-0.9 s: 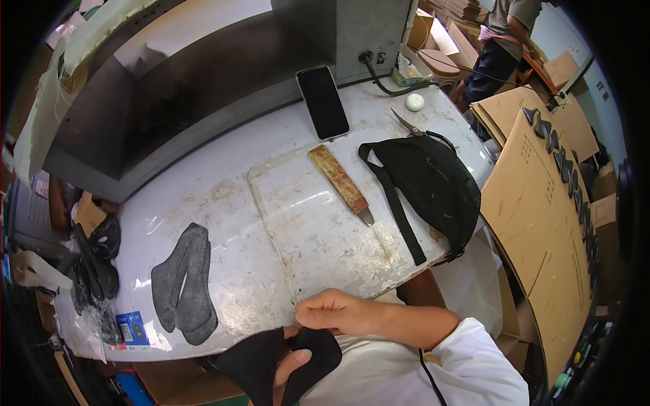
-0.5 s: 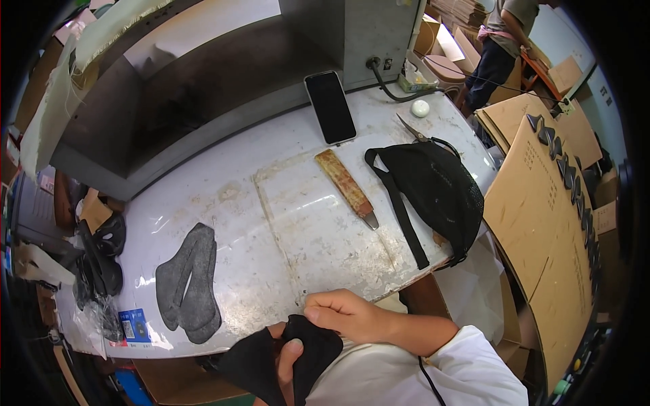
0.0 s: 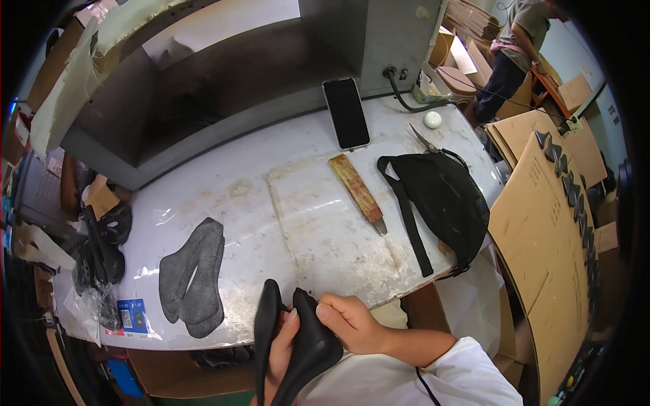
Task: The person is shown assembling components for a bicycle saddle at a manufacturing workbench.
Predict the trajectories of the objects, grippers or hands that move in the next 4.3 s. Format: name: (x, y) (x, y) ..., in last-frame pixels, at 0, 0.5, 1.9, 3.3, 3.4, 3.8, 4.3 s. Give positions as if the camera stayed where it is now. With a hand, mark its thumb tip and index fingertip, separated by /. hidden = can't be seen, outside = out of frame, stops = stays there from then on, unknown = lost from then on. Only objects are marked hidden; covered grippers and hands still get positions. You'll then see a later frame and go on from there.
black saddle shell with fabric cover: (300, 345) (289, 326) (308, 327) (326, 333) (330, 335) (329, 337) (328, 357)
left hand: (291, 317)/(306, 315) (278, 294)/(287, 290) (287, 318)/(282, 325) (303, 316)/(316, 330) (307, 323)/(314, 336) (293, 327)/(303, 334) (296, 336)/(302, 339)
right hand: (318, 310)/(325, 325) (328, 305)/(323, 313) (344, 326)/(336, 295) (331, 344)/(317, 308) (333, 348)/(317, 312) (325, 357)/(313, 316) (322, 350)/(303, 317)

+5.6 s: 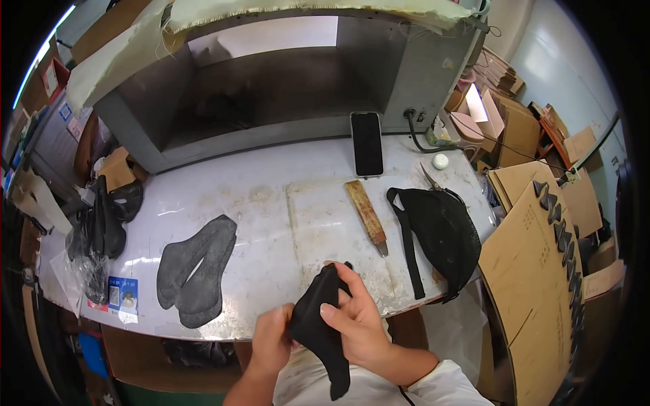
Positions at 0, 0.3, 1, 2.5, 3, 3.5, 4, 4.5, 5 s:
black saddle shell with fabric cover: (320, 325) (322, 318) (359, 305) hidden hidden hidden hidden hidden hidden
black forked saddle shell: (540, 189) (540, 189) (540, 189) (540, 189) (540, 189) (540, 189) (544, 188) (555, 130) (275, 268)
left hand: (295, 320)/(299, 328) (321, 319)/(311, 313) (295, 310)/(313, 315) (289, 344)/(301, 357) (301, 329)/(305, 348) (299, 294)/(303, 307) (298, 300)/(301, 309) (305, 294)/(309, 298) (219, 273)/(265, 228)
right hand: (326, 309)/(332, 265) (332, 289)/(332, 260) (425, 254)/(380, 261) (502, 371)/(444, 387) (524, 349)/(492, 357) (547, 218)/(542, 218) (549, 198)/(544, 205) (540, 162)/(540, 159) (350, 302)/(361, 304)

